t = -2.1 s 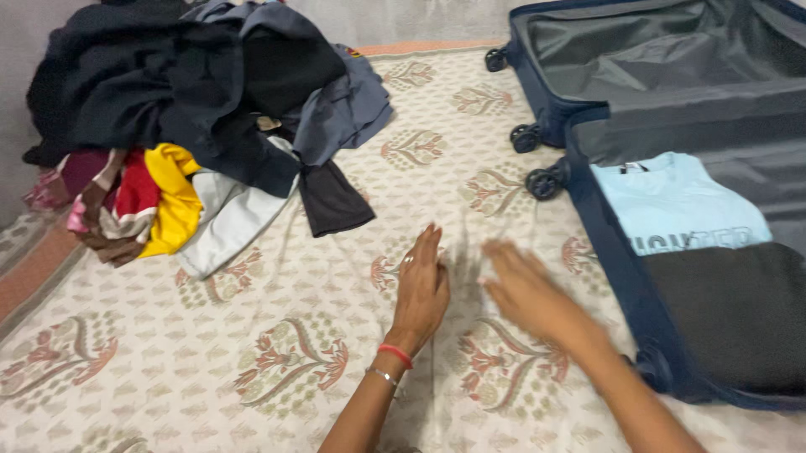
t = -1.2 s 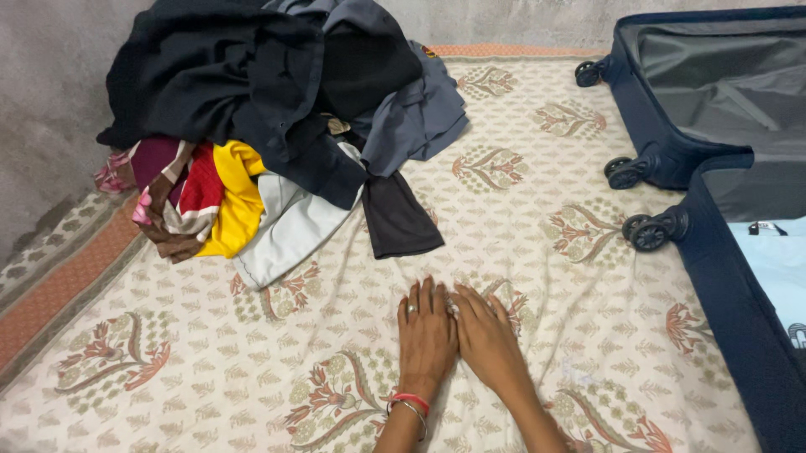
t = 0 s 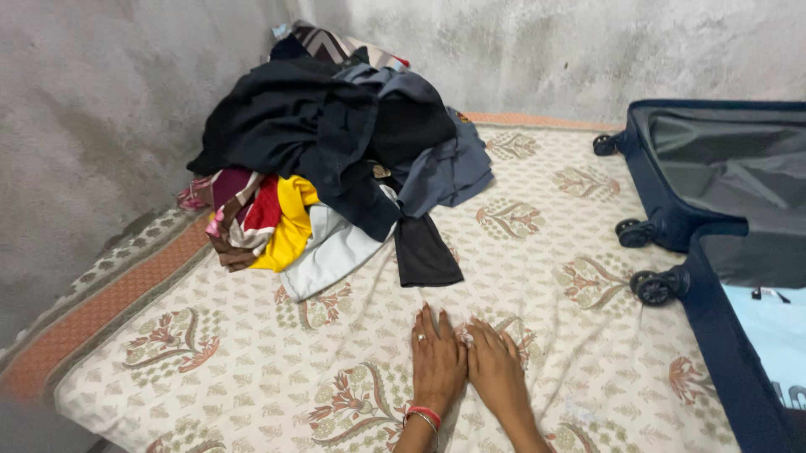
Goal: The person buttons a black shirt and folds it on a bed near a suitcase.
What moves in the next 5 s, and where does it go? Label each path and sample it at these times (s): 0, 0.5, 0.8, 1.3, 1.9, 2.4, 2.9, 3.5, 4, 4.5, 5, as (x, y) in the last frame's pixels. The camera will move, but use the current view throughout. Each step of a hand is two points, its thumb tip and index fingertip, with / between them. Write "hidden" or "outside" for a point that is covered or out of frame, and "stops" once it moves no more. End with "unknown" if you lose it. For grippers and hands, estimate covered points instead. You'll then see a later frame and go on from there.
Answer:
black button-up shirt: (296, 128) (296, 128) (296, 128) (296, 128) (296, 128) (296, 128) (296, 115) (295, 115) (301, 145) (451, 297) (455, 306)
left hand: (459, 339)/(439, 311) (419, 330)/(410, 307) (422, 332)/(416, 311) (427, 330)/(420, 311) (358, 219)/(351, 193) (350, 205)/(332, 196) (353, 195)/(338, 189) (371, 192)/(360, 187) (490, 281)/(462, 281) (410, 287)/(384, 280) (412, 336)/(400, 340)
right hand: (473, 345)/(472, 327) (446, 341)/(439, 318) (441, 345)/(438, 319) (440, 343)/(435, 319) (405, 275)/(407, 259) (365, 226)/(364, 206) (375, 231)/(374, 212) (386, 236)/(389, 215) (416, 243)/(429, 202) (648, 264)/(633, 276) (535, 350)/(526, 361)

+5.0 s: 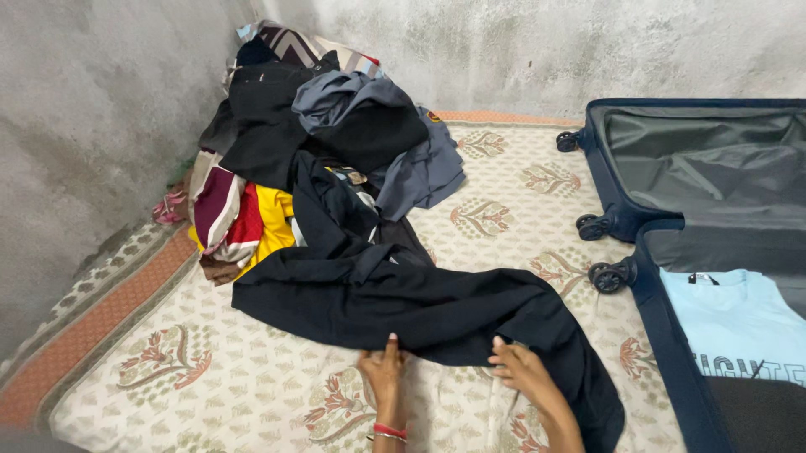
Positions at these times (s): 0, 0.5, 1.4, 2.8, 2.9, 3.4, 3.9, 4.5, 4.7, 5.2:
black button-up shirt: (428, 308) (476, 356) (475, 382) (542, 391) (529, 403) (522, 434) (502, 369) (502, 351) (509, 353) (518, 404)
left hand: (391, 339)/(380, 343) (482, 449)/(475, 436) (416, 374)/(409, 363) (448, 327)/(418, 310) (445, 327)/(419, 313) (484, 414)/(455, 427) (473, 300)/(467, 282) (428, 382)/(387, 362) (376, 388)/(358, 359) (423, 410)/(388, 378)
right hand: (501, 342)/(495, 353) (494, 370)/(522, 342) (540, 406)/(550, 399) (612, 267)/(683, 254) (599, 311)/(631, 297) (557, 438)/(575, 424) (530, 313)/(552, 276) (559, 402)/(598, 397) (617, 411)/(637, 396) outside/(606, 416)

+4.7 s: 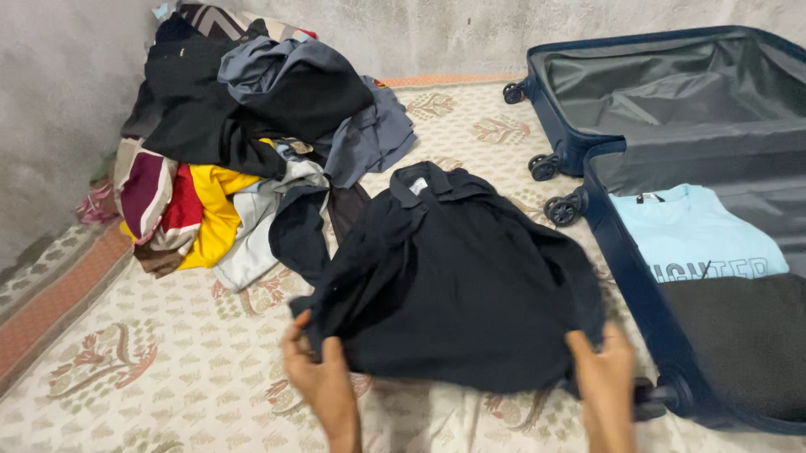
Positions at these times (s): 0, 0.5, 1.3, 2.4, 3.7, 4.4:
black button-up shirt: (453, 283) (461, 323) (466, 322) (454, 318) (449, 307) (441, 314)
left hand: (333, 344)/(312, 319) (380, 356)/(343, 331) (471, 376)/(459, 384) (350, 355)/(331, 344) (377, 329)/(351, 317) (327, 346)/(329, 355)
right hand: (566, 333)/(583, 318) (542, 372)/(554, 336) (533, 336)/(538, 321) (455, 346)/(454, 340) (437, 326)/(434, 321) (452, 299)/(444, 298)

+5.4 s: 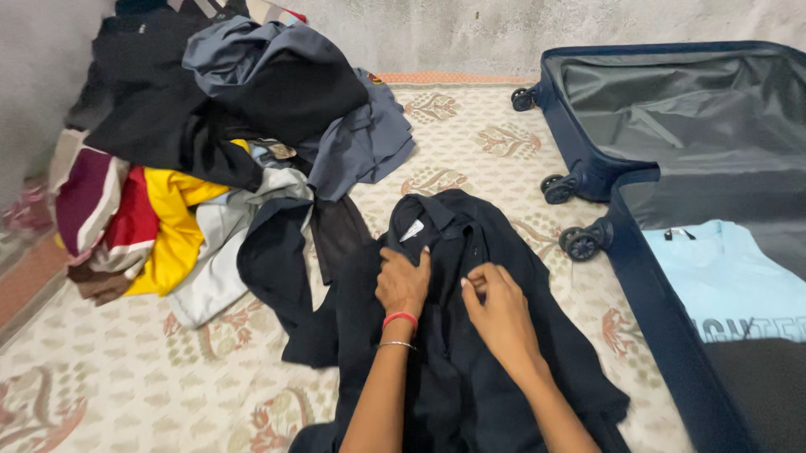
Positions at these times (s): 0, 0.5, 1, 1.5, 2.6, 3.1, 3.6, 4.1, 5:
black button-up shirt: (451, 346) (454, 326) (442, 297) (438, 288) (444, 302) (442, 295) (440, 295) (436, 285) (431, 290)
left hand: (426, 249)/(392, 260) (380, 232)/(383, 248) (407, 239)/(411, 223) (419, 253)/(415, 238) (422, 250)/(418, 243) (419, 241)/(413, 240) (417, 243)/(415, 242) (419, 240)/(415, 246) (417, 233)/(414, 243)
right hand: (465, 282)/(472, 280) (474, 238)/(480, 219) (469, 255)/(471, 247) (453, 228)/(444, 225) (441, 246)/(431, 237) (439, 234)/(434, 229) (428, 240)/(422, 235) (424, 244)/(426, 239) (420, 239)/(420, 228)

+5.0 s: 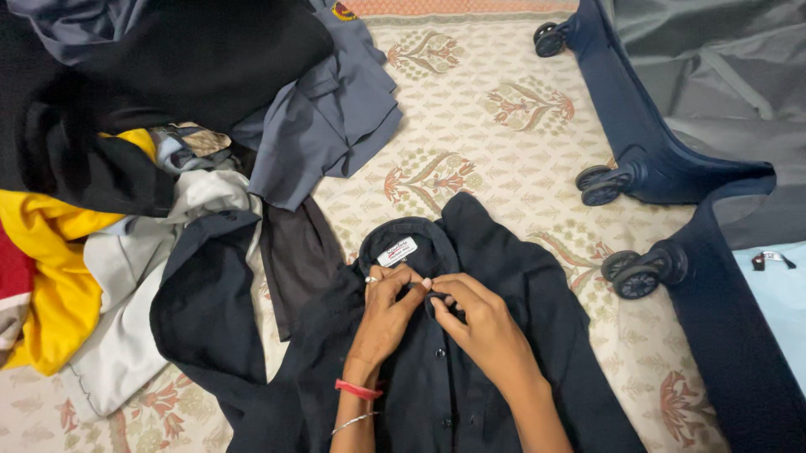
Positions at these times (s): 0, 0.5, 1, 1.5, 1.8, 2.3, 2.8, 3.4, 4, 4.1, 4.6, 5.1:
black button-up shirt: (447, 380) (448, 376) (453, 377) (455, 381) (454, 382) (458, 388) (463, 434) outside outside outside outside outside
left hand: (429, 287)/(423, 297) (435, 285)/(431, 291) (437, 284)/(435, 281) (437, 286)/(440, 286) (437, 288)/(440, 292) (430, 283)/(427, 284) (430, 307)/(431, 315) (416, 356)/(404, 341) (446, 408)/(436, 400) (434, 405)/(433, 401) (447, 419)/(442, 414) (446, 423)/(442, 418)
right hand: (434, 306)/(434, 286) (458, 293)/(446, 278) (461, 287)/(450, 281) (451, 288)/(448, 286) (448, 287)/(450, 283) (477, 269)/(470, 261) (435, 364)/(452, 335) (483, 407)/(472, 385) (462, 423)/(466, 408) (461, 413)/(467, 403) (471, 414)/(474, 404) (470, 426)/(467, 412)

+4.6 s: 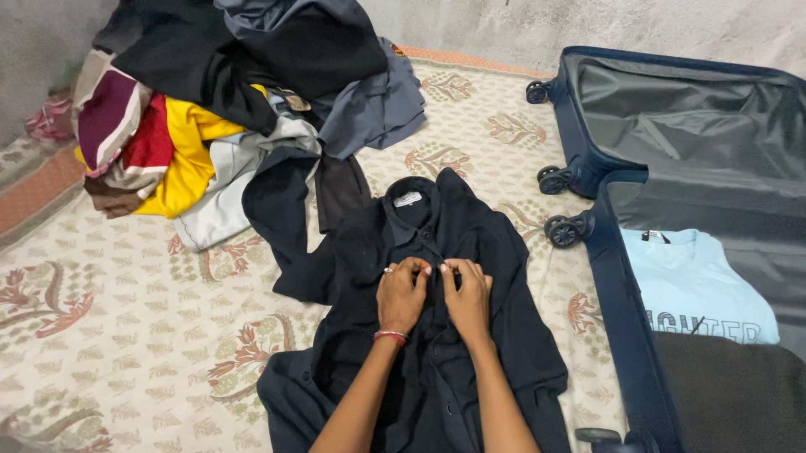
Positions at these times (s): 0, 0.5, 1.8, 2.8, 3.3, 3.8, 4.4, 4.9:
left hand: (427, 270)/(425, 271) (427, 269)/(424, 272) (426, 267)/(418, 269) (428, 293)/(426, 292) (433, 307)/(429, 298) (434, 310)/(429, 304) (432, 300)/(430, 301) (438, 297)/(436, 299)
right hand: (443, 268)/(445, 267) (441, 271)/(440, 268) (437, 274)/(440, 271) (442, 309)/(467, 304) (477, 322)/(474, 306) (458, 300)/(473, 287) (463, 298)/(467, 299) (460, 298)/(458, 295)

